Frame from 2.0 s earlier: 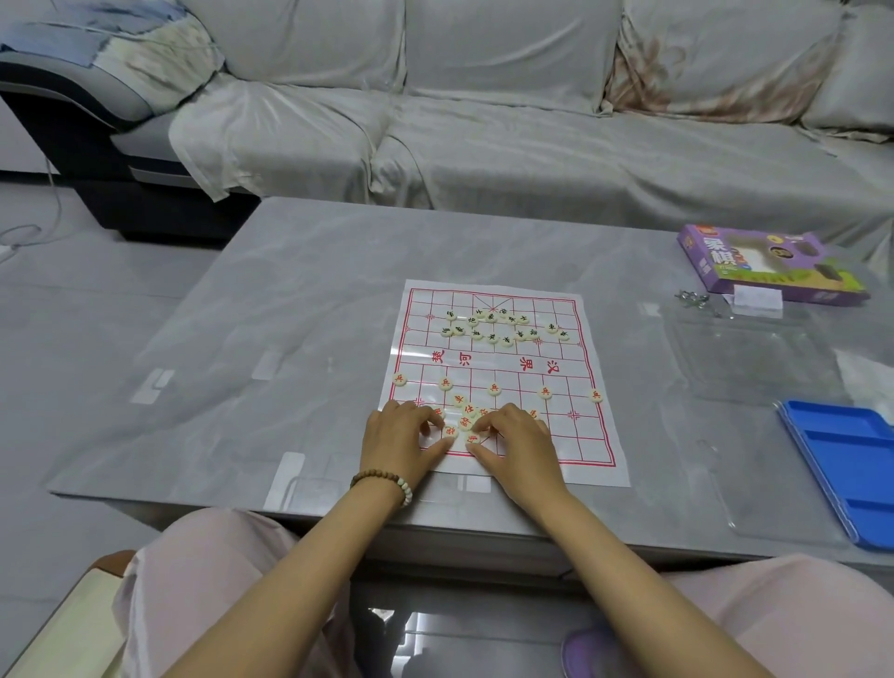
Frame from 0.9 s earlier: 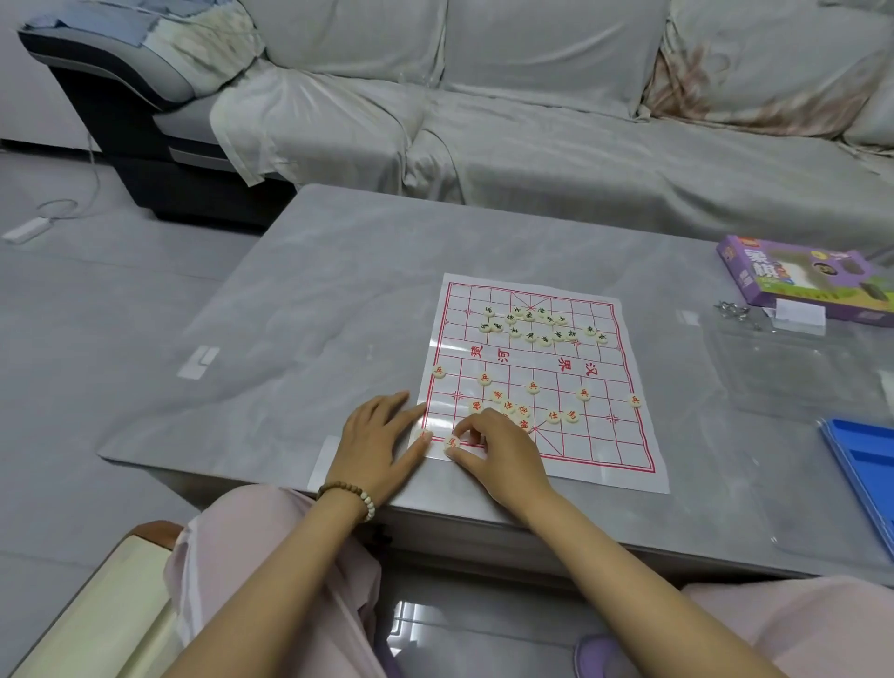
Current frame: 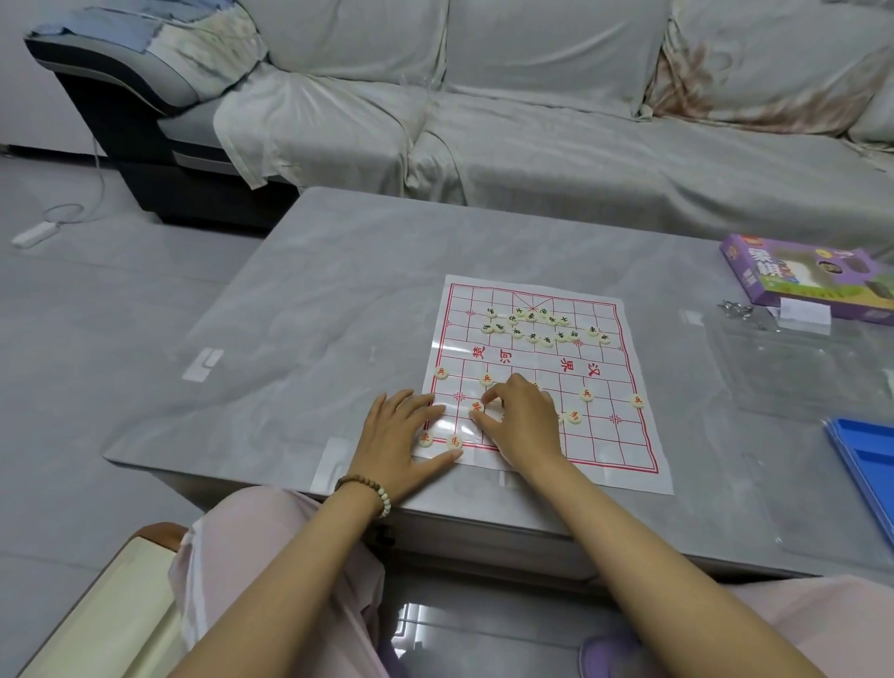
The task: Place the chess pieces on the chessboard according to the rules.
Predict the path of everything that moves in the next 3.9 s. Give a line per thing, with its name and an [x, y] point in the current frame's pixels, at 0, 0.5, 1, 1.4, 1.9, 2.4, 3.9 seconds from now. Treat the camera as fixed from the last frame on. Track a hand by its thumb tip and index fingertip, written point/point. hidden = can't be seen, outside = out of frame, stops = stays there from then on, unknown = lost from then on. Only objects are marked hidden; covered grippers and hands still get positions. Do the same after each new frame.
red elephant chess piece: [478, 407] [484, 445] [482, 447] [480, 447] [484, 448] hidden hidden
red advisor chess piece: [511, 407] [511, 407] [511, 407] [511, 407] [511, 407] [511, 406] [512, 453]
left hand: [460, 448]/[444, 400] [455, 439]/[443, 399] [455, 439]/[443, 400] [454, 438]/[443, 402] [457, 437]/[444, 403] [501, 420]/[488, 399] [488, 436]/[474, 400]
right hand: [469, 405]/[481, 398] [471, 453]/[482, 434] [472, 451]/[479, 437] [475, 449]/[479, 436] [478, 448]/[480, 432] [517, 404]/[518, 394] [505, 457]/[509, 442]

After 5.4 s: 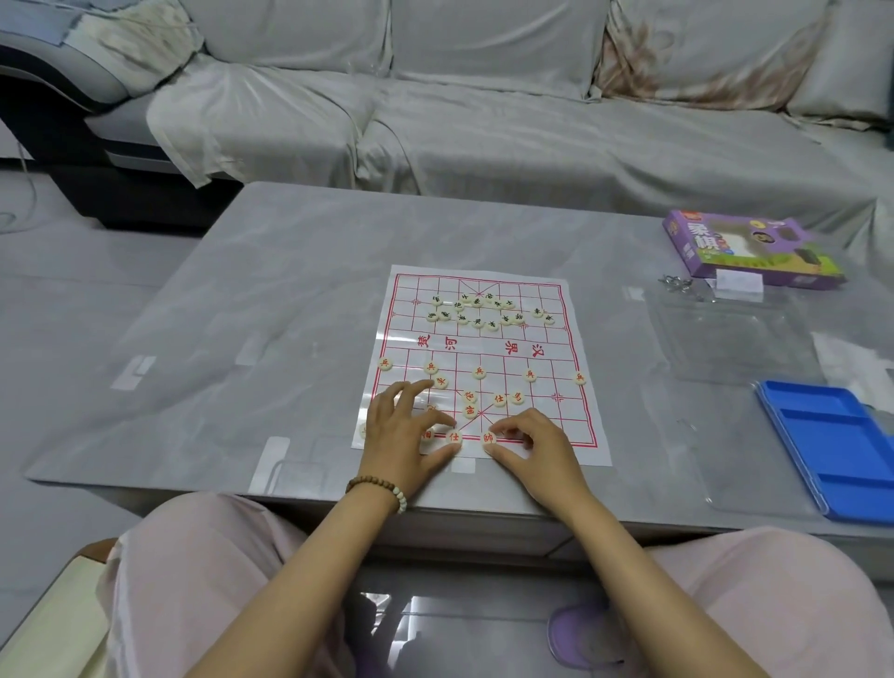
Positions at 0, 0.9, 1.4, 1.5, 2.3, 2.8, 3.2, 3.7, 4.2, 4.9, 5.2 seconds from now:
red cannon chess piece: [432, 411] [432, 411] [432, 406] [431, 406] [405, 394] [403, 384] stops
red chariot chess piece: [441, 382] [441, 382] [441, 382] [441, 382] [441, 382] [441, 382] [441, 382] [441, 382] [441, 382] [437, 391] [488, 385]
left hand: [462, 437]/[453, 420] [455, 429]/[440, 398] [403, 396]/[399, 386] [399, 395]/[397, 386] [361, 396]/[372, 377] [362, 400]/[373, 377] [365, 400]/[375, 379] [365, 401]/[373, 380] [368, 402]/[375, 382] [415, 402]/[415, 380] [462, 411]/[458, 383]
right hand: [486, 443]/[489, 428] [497, 416]/[500, 405] [429, 407]/[429, 392] [426, 406]/[425, 393] [388, 397]/[404, 380] [392, 381]/[402, 372] [402, 380]/[407, 360] [396, 380]/[404, 367] [437, 385]/[448, 373] [430, 389]/[434, 374] [484, 388]/[490, 377]

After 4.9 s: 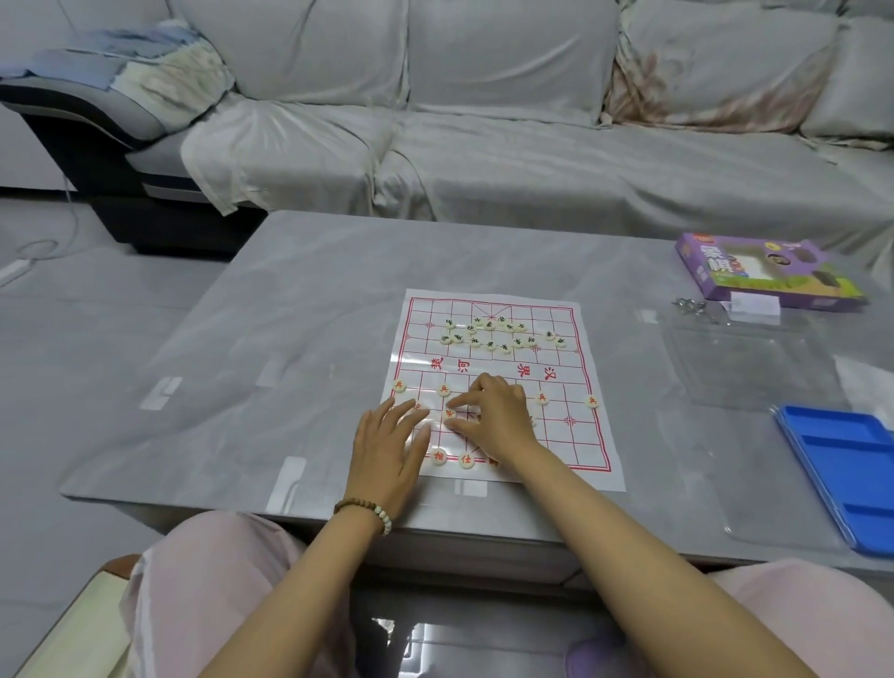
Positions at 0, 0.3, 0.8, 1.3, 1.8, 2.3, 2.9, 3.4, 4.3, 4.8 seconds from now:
red chariot chess piece: [450, 414] [500, 408] [608, 468] [609, 467] [608, 468] [608, 468] [608, 468] [608, 468] hidden hidden
red cannon chess piece: [485, 420] [485, 420] [485, 420] [485, 420] [485, 420] [477, 412] [576, 414] [573, 419] stops
red horse chess piece: [530, 421] [530, 421] [530, 421] [530, 421] [530, 421] [530, 421] [530, 421] [530, 421] [540, 429] [581, 468]
left hand: [428, 425]/[428, 402] [474, 435]/[470, 406] [577, 489]/[573, 463] [580, 492]/[578, 455] [464, 424]/[456, 412] [448, 435]/[454, 411] [538, 439]/[539, 413] [551, 450]/[551, 431] [481, 417]/[477, 418] [550, 475]/[549, 452]
right hand: [443, 411]/[447, 396] [496, 411]/[502, 400] [600, 479]/[605, 459] [604, 476]/[604, 456] [489, 417]/[501, 406] [467, 405]/[477, 404] [571, 413]/[575, 405] [567, 420]/[568, 410] [535, 431]/[534, 422] [577, 471]/[573, 455]

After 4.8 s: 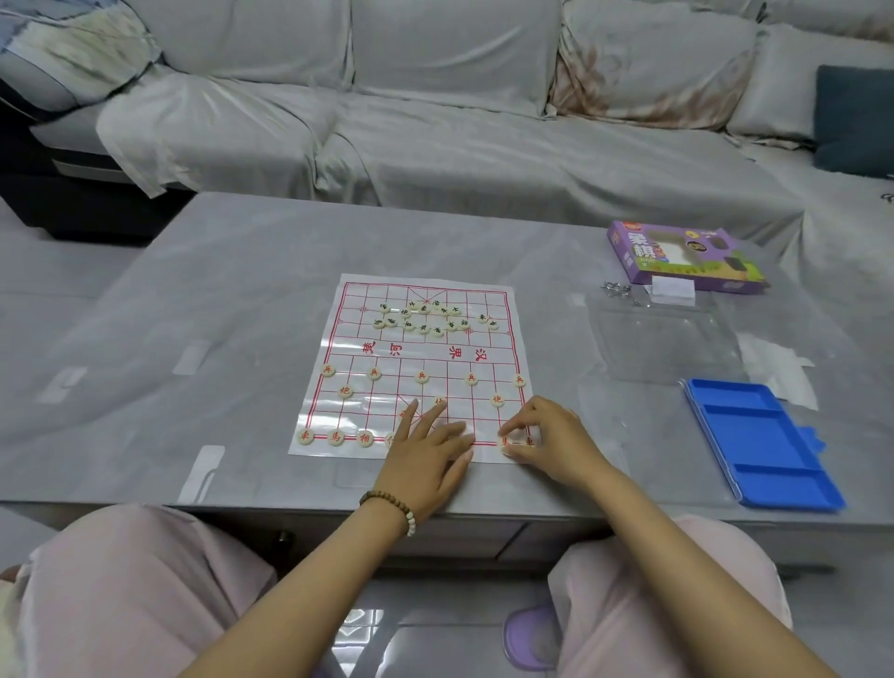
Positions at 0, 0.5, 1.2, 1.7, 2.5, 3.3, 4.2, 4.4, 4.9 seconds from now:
red elephant chess piece: hidden hidden [408, 412] [475, 438] stops
red advisor chess piece: [440, 403] [440, 403] [440, 403] [440, 403] [440, 403] [439, 404] [448, 441] stops
left hand: [469, 449]/[475, 430] [463, 441]/[470, 426] [373, 413]/[380, 399] [434, 435]/[440, 422] [430, 431]/[433, 421] [416, 430]/[412, 408] [453, 437]/[448, 406] [458, 438]/[452, 415] [454, 436]/[449, 426]
right hand: [499, 446]/[497, 431] [497, 443]/[498, 422] [397, 409]/[402, 397] [470, 434]/[474, 412] [471, 437]/[472, 426] [432, 397]/[432, 378] [480, 438]/[485, 417] [476, 442]/[481, 422] [470, 437]/[475, 423]

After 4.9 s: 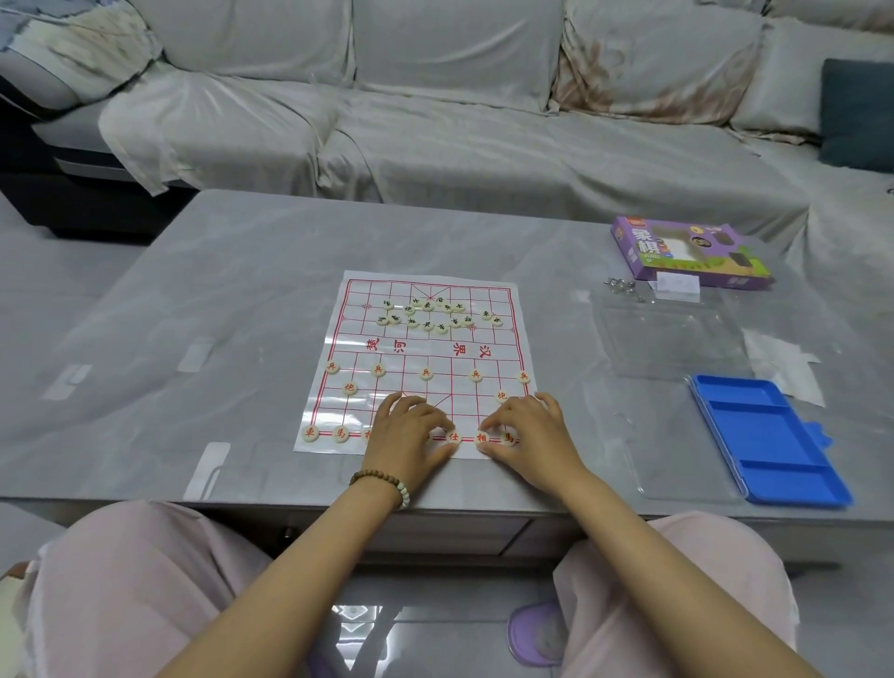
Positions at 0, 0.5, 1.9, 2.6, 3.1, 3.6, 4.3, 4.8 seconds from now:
black chariot chess piece: [441, 328] [441, 328] [441, 328] [441, 328] [451, 324] [460, 310] [507, 299] [510, 296]
left hand: [459, 432]/[453, 422] [460, 432]/[454, 422] [390, 350]/[391, 341] [392, 348]/[393, 351] [354, 319]/[348, 301] [352, 309]/[354, 295] stops
right hand: [475, 433]/[480, 419] [476, 432]/[480, 418] [491, 351]/[483, 342] [484, 370]/[478, 355] [443, 333]/[445, 316] [451, 314]/[454, 305] [504, 300]/[509, 297] [508, 298]/[512, 295]

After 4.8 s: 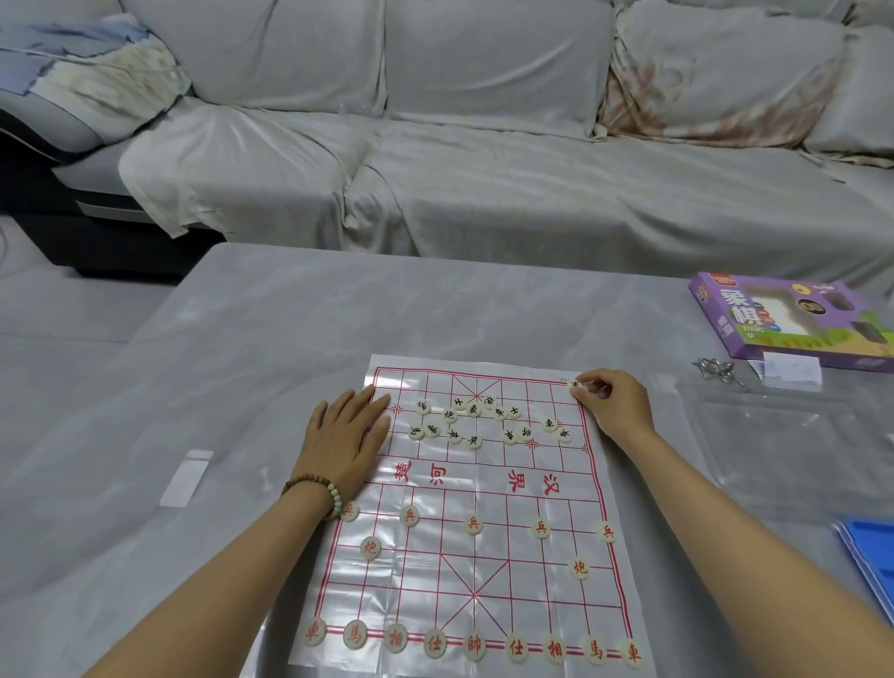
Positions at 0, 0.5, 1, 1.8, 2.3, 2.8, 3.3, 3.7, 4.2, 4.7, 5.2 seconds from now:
black chariot chess piece: [550, 424] hidden hidden [550, 423] [537, 414] [508, 379] [380, 372] [380, 367] stops
black horse chess piece: [416, 433] [416, 433] [416, 433] [416, 433] [416, 433] [416, 433] [416, 433] [416, 433] [416, 433] [416, 433] [406, 390]
left hand: [385, 421]/[382, 388] [384, 421]/[383, 388] [386, 422]/[382, 389] [386, 422]/[383, 389] [386, 423]/[384, 390] [373, 410]/[373, 384] [353, 399]/[362, 381] stops
right hand: [573, 387]/[577, 381] [522, 418]/[525, 406] [503, 436]/[504, 419] [536, 420]/[541, 406] [530, 416]/[530, 392] [503, 383]/[505, 366] [377, 382]/[380, 361] [379, 372]/[384, 364] [379, 365]/[384, 353] [425, 431]/[420, 409] [396, 391]/[405, 381]

